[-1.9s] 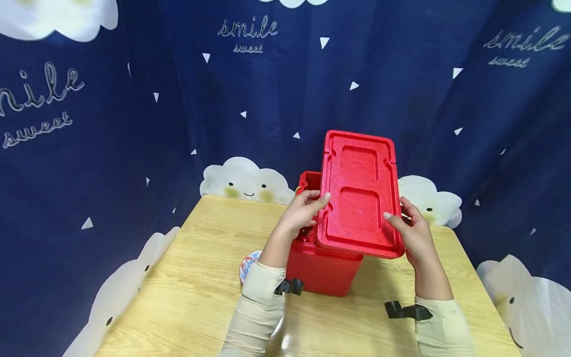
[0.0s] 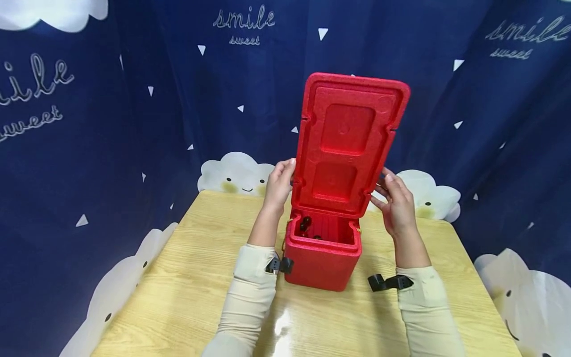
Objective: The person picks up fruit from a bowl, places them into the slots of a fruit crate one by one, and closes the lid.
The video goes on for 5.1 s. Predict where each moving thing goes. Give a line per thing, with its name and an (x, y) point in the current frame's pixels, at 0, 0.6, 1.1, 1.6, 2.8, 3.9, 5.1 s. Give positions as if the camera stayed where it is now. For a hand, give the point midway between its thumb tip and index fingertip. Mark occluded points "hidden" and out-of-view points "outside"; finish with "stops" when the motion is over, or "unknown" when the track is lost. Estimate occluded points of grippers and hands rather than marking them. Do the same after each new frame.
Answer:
red foam crate lid: (344, 147) (345, 147) (338, 152) (334, 182) (336, 193) (328, 199) (327, 201)
left hand: (298, 161) (298, 162) (293, 165) (293, 165) (296, 178) (301, 189) (308, 202)
right hand: (384, 172) (388, 171) (386, 173) (384, 175) (379, 187) (362, 201) (354, 203)

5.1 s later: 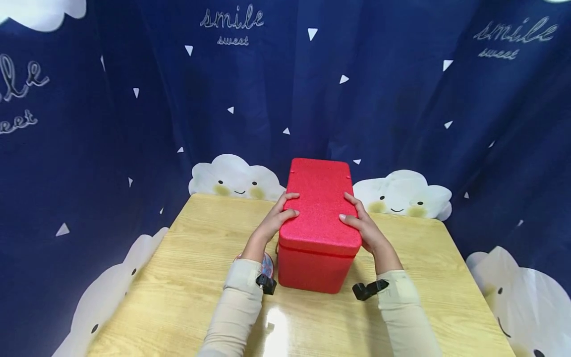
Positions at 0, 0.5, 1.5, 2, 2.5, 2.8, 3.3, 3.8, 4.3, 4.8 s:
left hand: (300, 204) (299, 203) (294, 205) (294, 205) (293, 205) (296, 202) (299, 184) stops
right hand: (346, 205) (347, 205) (344, 208) (345, 208) (346, 208) (347, 204) (347, 183) (344, 187) (344, 188) (344, 183)

